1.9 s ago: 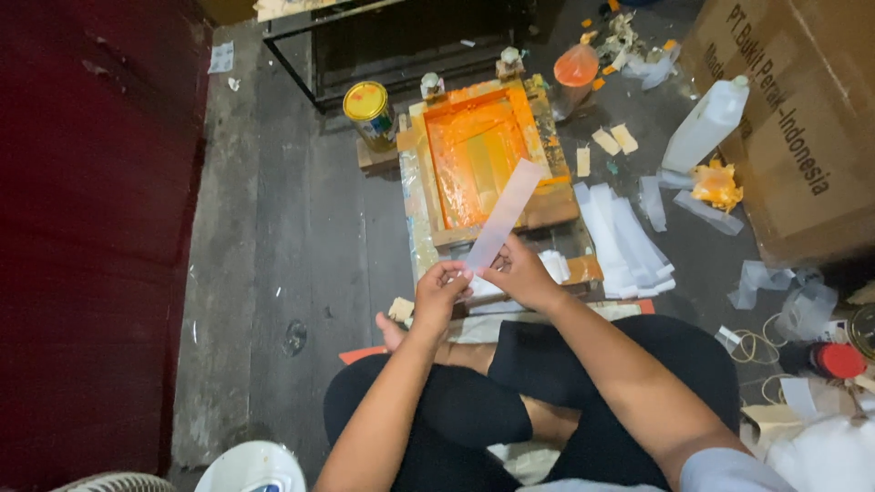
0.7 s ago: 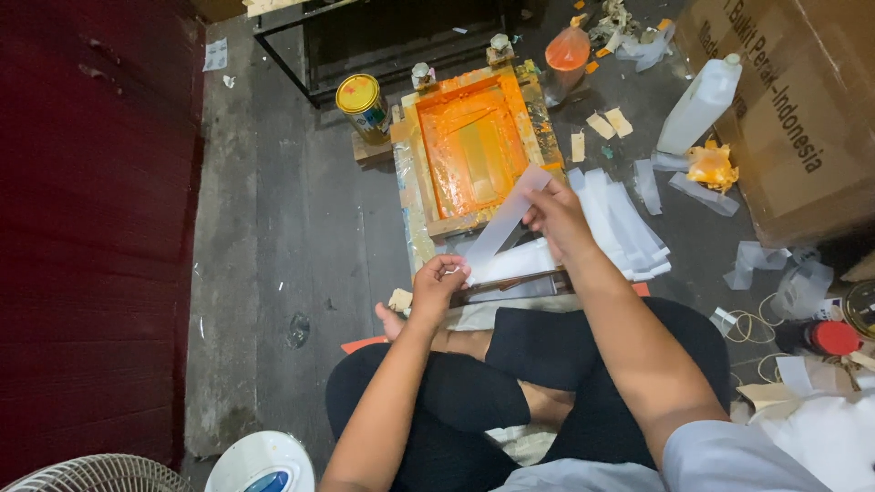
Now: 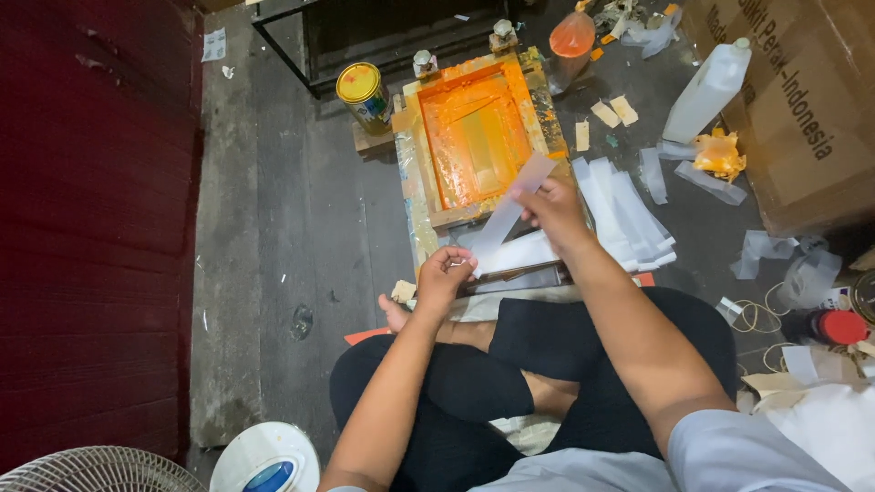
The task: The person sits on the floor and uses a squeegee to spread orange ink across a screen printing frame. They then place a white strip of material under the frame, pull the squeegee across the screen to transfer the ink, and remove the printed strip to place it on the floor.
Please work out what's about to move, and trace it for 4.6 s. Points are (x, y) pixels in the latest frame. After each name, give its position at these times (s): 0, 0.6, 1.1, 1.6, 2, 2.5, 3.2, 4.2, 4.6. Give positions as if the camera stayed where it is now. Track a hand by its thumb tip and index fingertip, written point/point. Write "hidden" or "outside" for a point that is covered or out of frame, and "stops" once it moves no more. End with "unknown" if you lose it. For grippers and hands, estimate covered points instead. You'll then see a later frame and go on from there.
translucent white strip: (510, 210) (515, 211) (509, 209) (506, 208) (507, 207) (513, 213) (497, 217) (432, 195) (368, 207)
left hand: (474, 260)/(468, 253) (473, 262)/(469, 256) (467, 255)/(465, 242) (465, 255)/(457, 233) (471, 259)/(460, 236) (478, 264)/(467, 241) (457, 261)/(455, 254) (392, 250)/(384, 228) (366, 258)/(357, 249)
right hand: (514, 192)/(519, 189) (551, 164)/(545, 170) (536, 182)/(544, 145) (487, 224)/(490, 209) (500, 221)/(501, 211) (558, 178)/(556, 174) (557, 185)/(552, 175) (468, 161)/(464, 145) (360, 162)/(350, 163)

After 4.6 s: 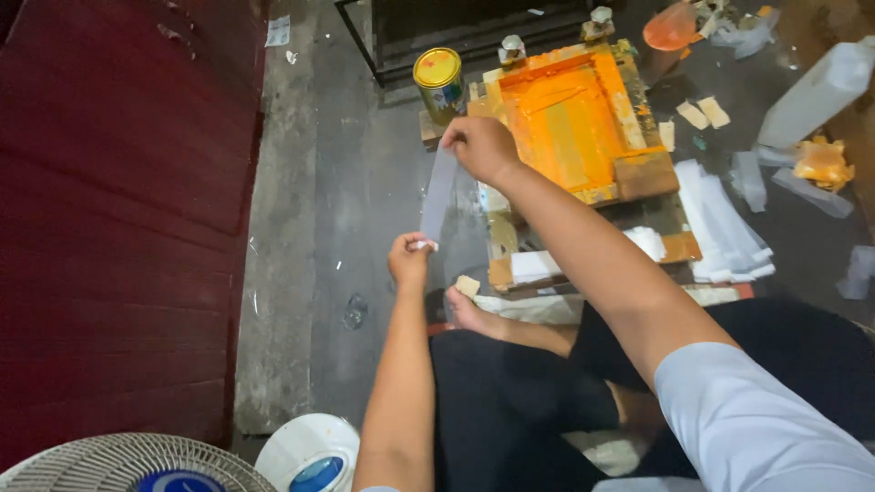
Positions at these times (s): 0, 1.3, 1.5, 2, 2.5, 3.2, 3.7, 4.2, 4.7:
translucent white strip: (439, 195) (439, 218) stops
translucent white strip: hidden hidden hidden hidden hidden hidden hidden (591, 260) (572, 226)
left hand: (431, 248)/(422, 238) (440, 256)/(437, 249) (439, 252)/(433, 250) (481, 228)/(475, 226) (548, 275)/(548, 263) (543, 282)/(545, 266) (545, 279)/(550, 270) (545, 261)/(544, 257) (523, 238)/(512, 217)
right hand: (454, 146)/(444, 146) (435, 185)/(424, 173) (423, 176)/(413, 161) (550, 207)/(544, 193) (655, 259)/(649, 242) (634, 272)/(626, 260) (630, 267)/(623, 263) (642, 248)/(635, 247) (626, 243)/(621, 233)

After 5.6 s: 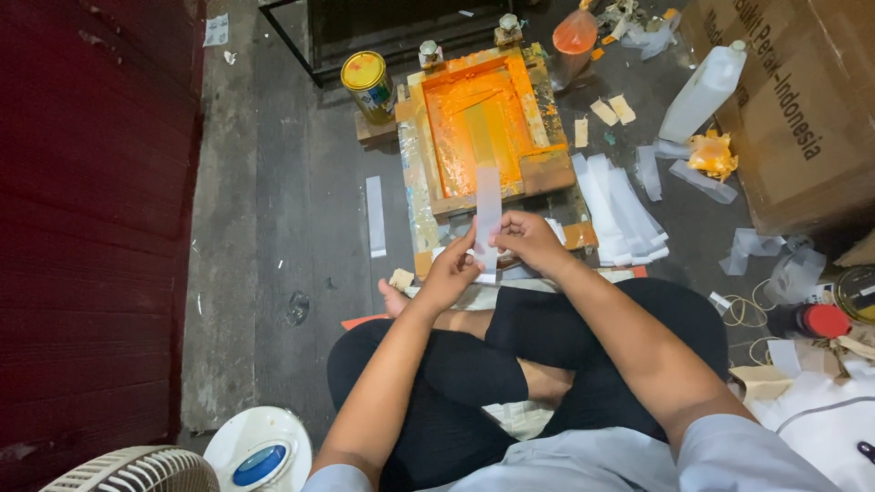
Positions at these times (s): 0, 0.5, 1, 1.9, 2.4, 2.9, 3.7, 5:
translucent white strip: (488, 221) (507, 229) (509, 228) (507, 220) (506, 217) stops
left hand: (477, 266)/(473, 222) (485, 280)/(491, 232) (482, 276)/(485, 247) (464, 258)/(458, 247) (465, 254)/(459, 245) (461, 250)/(456, 242) (468, 256)/(462, 248) (451, 244)/(448, 236)
right hand: (491, 239)/(494, 234) (517, 204)/(522, 202) (536, 188)/(538, 187) (548, 179)/(540, 163) (547, 183)/(542, 179) (498, 228)/(497, 216) (498, 228)/(498, 220) (558, 190)/(558, 182)

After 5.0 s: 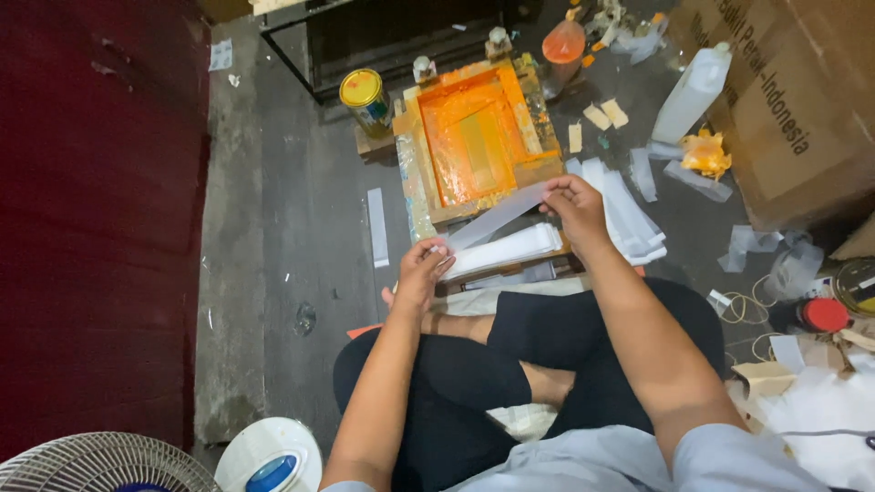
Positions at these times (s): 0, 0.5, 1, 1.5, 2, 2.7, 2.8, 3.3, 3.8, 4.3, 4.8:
right hand: (546, 193)/(546, 185) (554, 182)/(547, 184) (552, 188)/(558, 166) (522, 195)/(523, 175) (521, 192)/(532, 172) (462, 247)/(460, 235) (466, 246)/(466, 239) (490, 223)/(488, 217) (523, 194)/(522, 195) (536, 185)/(535, 179) (539, 187)/(537, 178)

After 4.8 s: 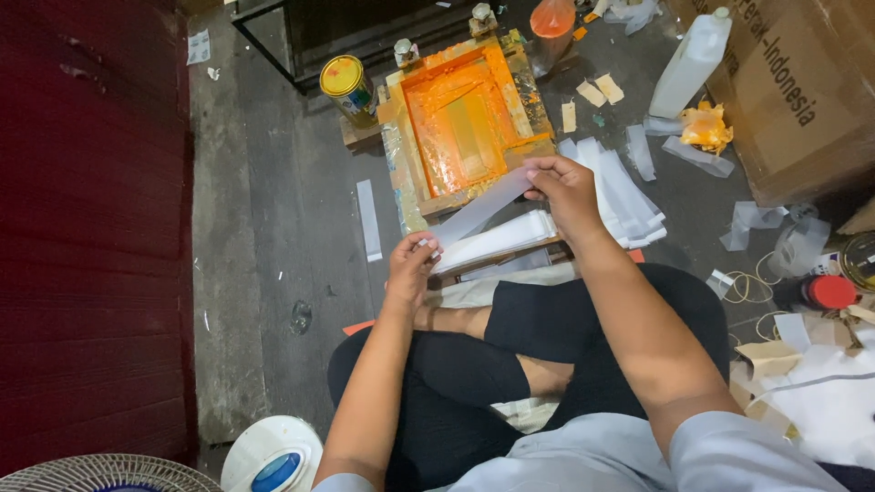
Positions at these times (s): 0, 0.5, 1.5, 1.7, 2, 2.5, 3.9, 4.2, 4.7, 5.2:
translucent white strip: (480, 209) (483, 208) (482, 203) (481, 206) (492, 207) (477, 207) (468, 228) (453, 210) (465, 179) (465, 172)
wooden screen printing frame with orange ink: (462, 122) (462, 122) (462, 122) (462, 122) (462, 122) (462, 122) (462, 106) (456, 97) (447, 86) (448, 84)
wooden squeegee: (529, 152) (529, 152) (529, 152) (529, 152) (529, 152) (529, 152) (525, 120) (517, 103) (514, 78) (514, 75)
left hand: (436, 241)/(431, 236) (437, 243)/(434, 237) (427, 243)/(430, 228) (435, 243)/(428, 230) (452, 248)/(444, 225) (458, 254)/(455, 240) (442, 259)/(441, 245) (448, 240)/(440, 224) (468, 209)/(458, 194) (483, 204)/(466, 187)
right hand: (530, 172)/(528, 163) (532, 174)/(527, 165) (541, 176)/(528, 167) (527, 182)/(526, 168) (532, 177)/(535, 154) (538, 140)/(517, 147) (519, 154)/(513, 134) (512, 140)/(505, 114) (509, 115)/(495, 80) (508, 116)/(495, 79)

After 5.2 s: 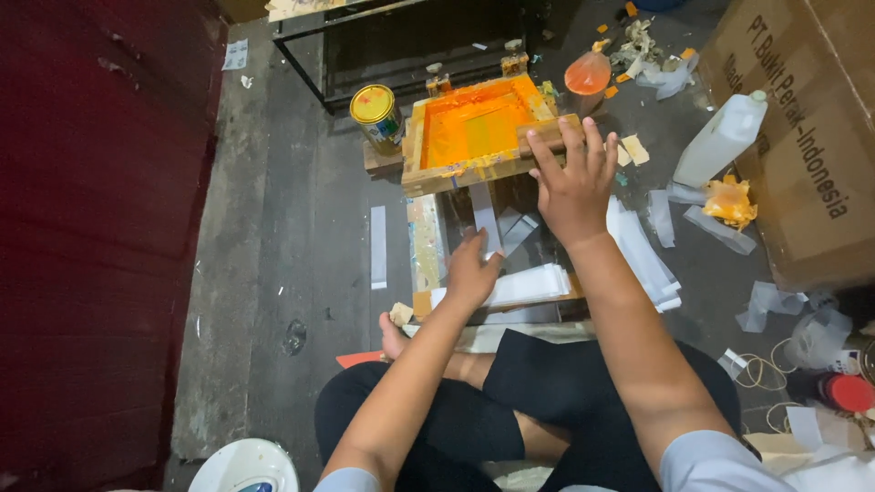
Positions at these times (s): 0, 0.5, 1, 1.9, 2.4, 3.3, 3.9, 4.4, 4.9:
translucent white strip: (484, 216) (489, 214) (488, 214) (489, 217) (492, 240) hidden hidden hidden hidden
wooden screen printing frame with orange ink: (480, 130) (479, 132) (479, 131) (481, 135) (482, 160) (480, 165) (475, 158) stops
wooden squeegee: (550, 135) (548, 138) (548, 137) (548, 144) (547, 197) (535, 173) (485, 147) (496, 207) (483, 166)
left hand: (498, 252)/(483, 231) (517, 268)/(499, 246) (516, 266)/(498, 244) (507, 269)/(499, 244) (425, 261)/(416, 241) (438, 252)/(425, 235) (430, 240)/(421, 228) stops
right hand: (536, 171)/(529, 135) (536, 173)/(529, 135) (536, 172)/(529, 138) (535, 179)/(530, 143) (537, 219)/(526, 182) (528, 177)/(533, 181) (474, 153)/(473, 152) (491, 214)/(491, 214) (479, 172)/(478, 171)

